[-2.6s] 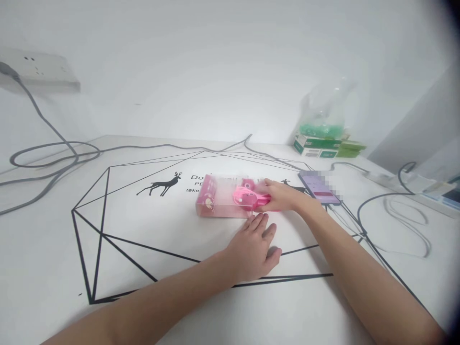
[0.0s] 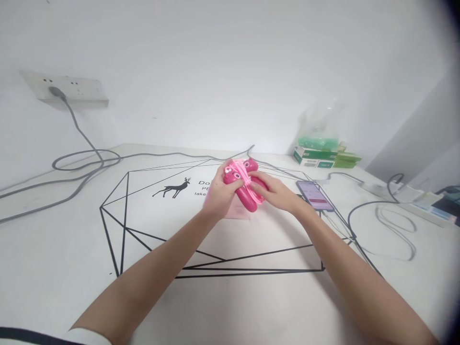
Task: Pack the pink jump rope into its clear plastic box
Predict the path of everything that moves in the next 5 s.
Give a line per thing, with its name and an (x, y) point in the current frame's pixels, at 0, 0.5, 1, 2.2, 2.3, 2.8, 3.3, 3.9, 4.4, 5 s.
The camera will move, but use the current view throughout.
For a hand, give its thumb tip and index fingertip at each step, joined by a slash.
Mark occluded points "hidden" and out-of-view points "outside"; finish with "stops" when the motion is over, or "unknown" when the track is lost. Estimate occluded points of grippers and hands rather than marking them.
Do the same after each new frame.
left hand: (242, 180)/(232, 160) (234, 174)/(228, 152) (239, 179)/(234, 157) (232, 170)/(228, 157) (232, 170)/(228, 157) (237, 173)/(231, 159) (229, 163)/(236, 160) (241, 169)/(241, 157) (238, 171)/(235, 156) (239, 173)/(235, 157)
right hand: (252, 184)/(245, 177) (247, 179)/(246, 179) (238, 198)/(236, 185) (250, 206)/(239, 196) (250, 205)/(239, 195) (243, 201)/(237, 194) (244, 199)/(242, 195) (243, 199)/(241, 193) (246, 201)/(241, 195) (247, 203)/(241, 195)

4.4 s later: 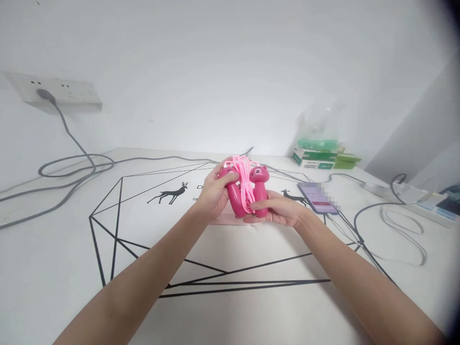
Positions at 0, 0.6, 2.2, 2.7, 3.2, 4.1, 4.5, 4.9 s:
pink jump rope: (245, 186) (247, 188) (243, 193) (243, 189) (242, 187) (248, 189) (249, 192) (263, 186)
right hand: (248, 207)/(242, 200) (249, 210)/(242, 200) (248, 214)/(245, 206) (252, 194)/(250, 190) (263, 174)/(251, 181) (265, 179)/(261, 181) (264, 178)/(260, 178) (275, 174)/(271, 175)

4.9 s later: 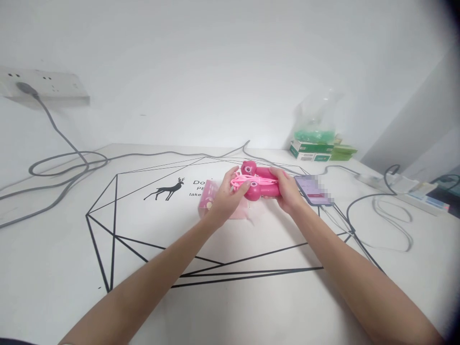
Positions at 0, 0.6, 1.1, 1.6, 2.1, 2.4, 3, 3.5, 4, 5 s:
pink jump rope: (257, 181) (272, 185) (280, 179) (281, 181) (261, 194) (258, 198) (257, 197) (254, 198) (249, 199) (243, 199)
left hand: (249, 181)/(239, 168) (252, 206)/(251, 194) (254, 204)/(253, 192) (242, 197)/(241, 177) (242, 199)/(246, 181) (242, 199)/(247, 183) (243, 199)/(248, 184) (245, 199)/(249, 184) (243, 211)/(243, 191) (235, 216)/(236, 193)
right hand: (269, 168)/(266, 170) (277, 172)/(274, 173) (285, 165)/(283, 166) (287, 167)/(283, 168) (268, 179)/(265, 184) (267, 180)/(263, 189) (264, 189)/(259, 185) (257, 201)/(254, 186) (258, 207)/(255, 188) (249, 210)/(254, 186)

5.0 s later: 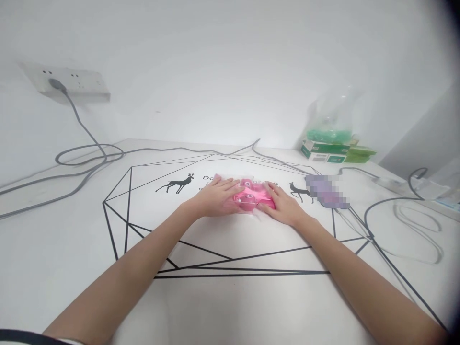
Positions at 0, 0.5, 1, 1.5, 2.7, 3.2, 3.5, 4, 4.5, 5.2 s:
pink jump rope: (253, 196) (247, 196) (247, 196) (240, 195) (239, 195) (238, 195) stops
left hand: (246, 210)/(246, 189) (245, 210)/(248, 187) (245, 210)/(248, 187) (245, 209)/(247, 187) (245, 210)/(246, 189) (246, 210)/(247, 188) (244, 209)/(246, 188) (265, 212)/(253, 186) (261, 207)/(253, 185) (258, 206)/(253, 187)
right hand: (259, 206)/(264, 183) (253, 206)/(255, 184) (258, 205)/(262, 182) (252, 204)/(251, 188) (256, 206)/(248, 200) (251, 208)/(247, 203) unknown

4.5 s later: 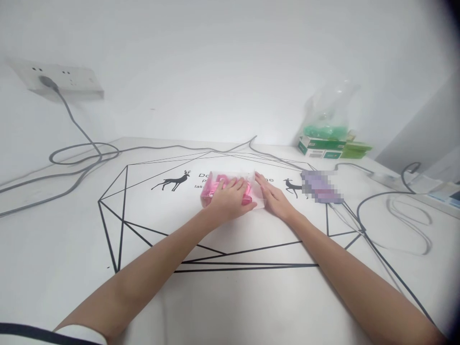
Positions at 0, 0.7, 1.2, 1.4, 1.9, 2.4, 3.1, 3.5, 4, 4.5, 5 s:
left hand: (255, 203)/(247, 182) (252, 202)/(248, 184) (251, 201)/(249, 185) (253, 200)/(249, 183) (253, 198)/(250, 184) (252, 199)/(251, 186) (251, 198)/(249, 185) (249, 197)/(254, 183) (249, 198)/(252, 190) stops
right hand: (261, 187)/(253, 175) (259, 195)/(250, 184) (254, 197)/(252, 197) (254, 197)/(250, 192) (254, 200)/(253, 208) (254, 201)/(252, 204) (256, 200)/(248, 181) (259, 188)/(255, 177) (259, 188)/(252, 174) (254, 182)/(243, 174) (256, 191)/(250, 181)

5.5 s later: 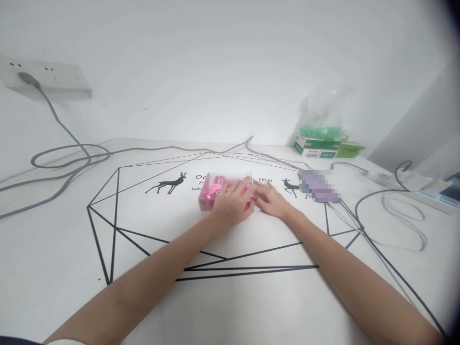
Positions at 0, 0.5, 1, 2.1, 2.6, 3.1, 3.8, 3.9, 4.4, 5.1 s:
pink jump rope: (227, 192) (227, 193) (226, 193) (227, 193) (233, 194) (230, 194) (228, 193) (229, 193) (230, 192) (240, 191)
clear plastic box with pink end: (226, 193) (226, 193) (225, 193) (227, 194) (227, 193) (225, 193) (226, 192) (227, 192) (229, 192) (237, 192)
left hand: (250, 199)/(255, 186) (252, 201)/(258, 193) (252, 202)/(253, 200) (251, 198)/(249, 187) (236, 210)/(238, 182) (234, 205)/(238, 183) (224, 193)/(230, 184) (226, 193)/(230, 186) (220, 207)/(227, 183) (246, 214)/(235, 188)
right hand: (254, 198)/(244, 187) (254, 195)/(248, 187) (260, 189)/(254, 182) (258, 191)/(249, 183) (254, 190)/(248, 178) (238, 204)/(235, 184) (251, 200)/(239, 188) (253, 199)/(240, 188) (258, 194)/(244, 186) (250, 206)/(245, 188)

